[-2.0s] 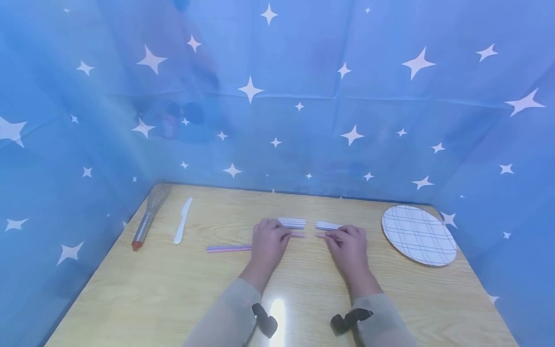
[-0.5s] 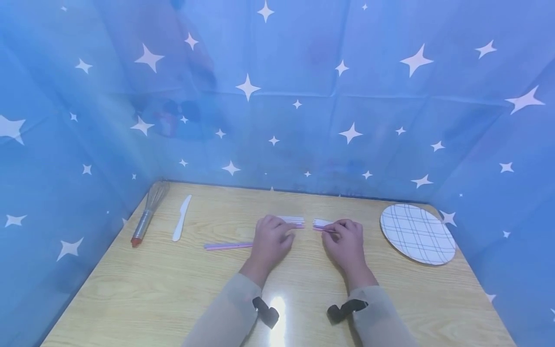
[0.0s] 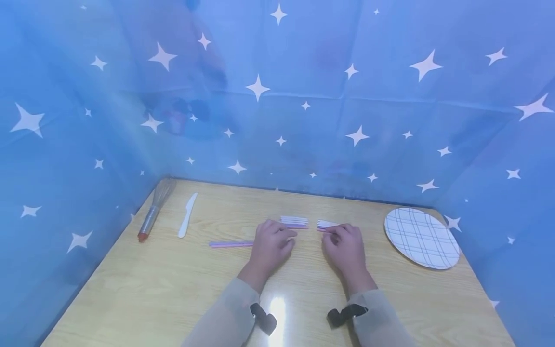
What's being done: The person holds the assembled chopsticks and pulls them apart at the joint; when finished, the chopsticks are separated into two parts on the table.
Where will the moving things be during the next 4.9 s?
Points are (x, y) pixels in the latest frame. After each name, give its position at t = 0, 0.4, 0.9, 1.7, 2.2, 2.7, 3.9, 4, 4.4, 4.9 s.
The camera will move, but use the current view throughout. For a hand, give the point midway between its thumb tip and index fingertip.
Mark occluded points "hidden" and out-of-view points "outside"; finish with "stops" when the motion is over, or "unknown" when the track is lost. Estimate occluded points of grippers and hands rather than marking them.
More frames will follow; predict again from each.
blue chopstick handle half: (225, 242) (225, 242) (225, 242) (230, 243) (229, 243) (230, 243) (231, 241) (230, 241) (236, 243) (256, 244)
blue chopstick tip half: (248, 242) (248, 242) (248, 242) (251, 242) (251, 243) (252, 244) (253, 243) (254, 243) (263, 244) (284, 244)
left hand: (301, 237) (285, 239) (244, 239) (244, 241) (244, 242) (244, 243) (246, 242) (246, 243) (252, 246) (268, 245)
right hand: (333, 233) (319, 234) (280, 239) (253, 244) (255, 245) (256, 246) (259, 245) (262, 245) (272, 246) (292, 245)

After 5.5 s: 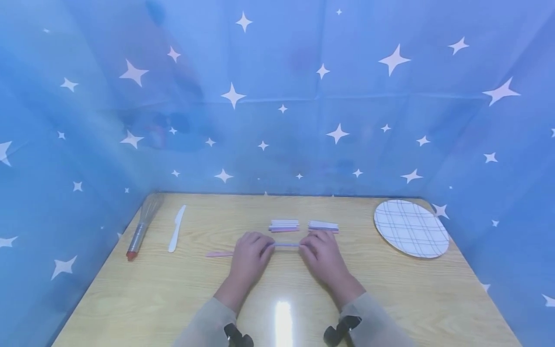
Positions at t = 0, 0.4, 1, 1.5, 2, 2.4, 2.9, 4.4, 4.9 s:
blue chopstick handle half: (274, 245) (283, 238) stops
blue chopstick tip half: (298, 245) (308, 239) (309, 238) (308, 238) (317, 236) stops
left hand: (281, 245) (291, 238) (293, 239) (293, 238) (289, 237) (289, 236) (289, 235) (260, 247) (230, 252)
right hand: (306, 247) (316, 240) (317, 239) (316, 239) (322, 236) (324, 235) (324, 235) (290, 245) (261, 252)

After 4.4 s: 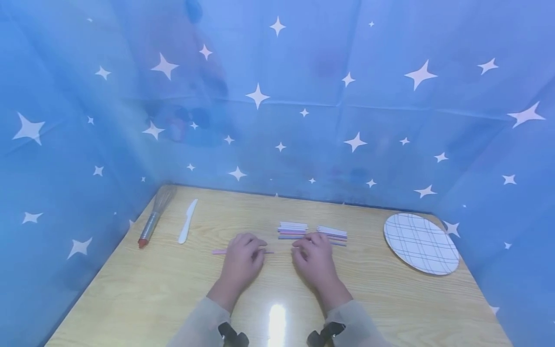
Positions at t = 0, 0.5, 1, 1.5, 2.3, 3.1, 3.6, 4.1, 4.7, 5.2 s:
pink chopstick handle half: (225, 253) (225, 253) (229, 254) (228, 252) (233, 250) (261, 247) (287, 245) (295, 243) stops
pink chopstick tip half: (265, 253) (265, 253) (255, 255) (256, 253) (262, 252) (291, 248) (317, 247) (325, 246) (325, 247) (331, 247)
left hand: (271, 247) (240, 249) (239, 255) (236, 252) (240, 251) (269, 248) (294, 244) (305, 243) (303, 243) (299, 242)
right hand: (300, 248) (271, 252) (262, 255) (263, 253) (268, 252) (299, 249) (324, 247) (334, 248) (331, 249) (337, 247)

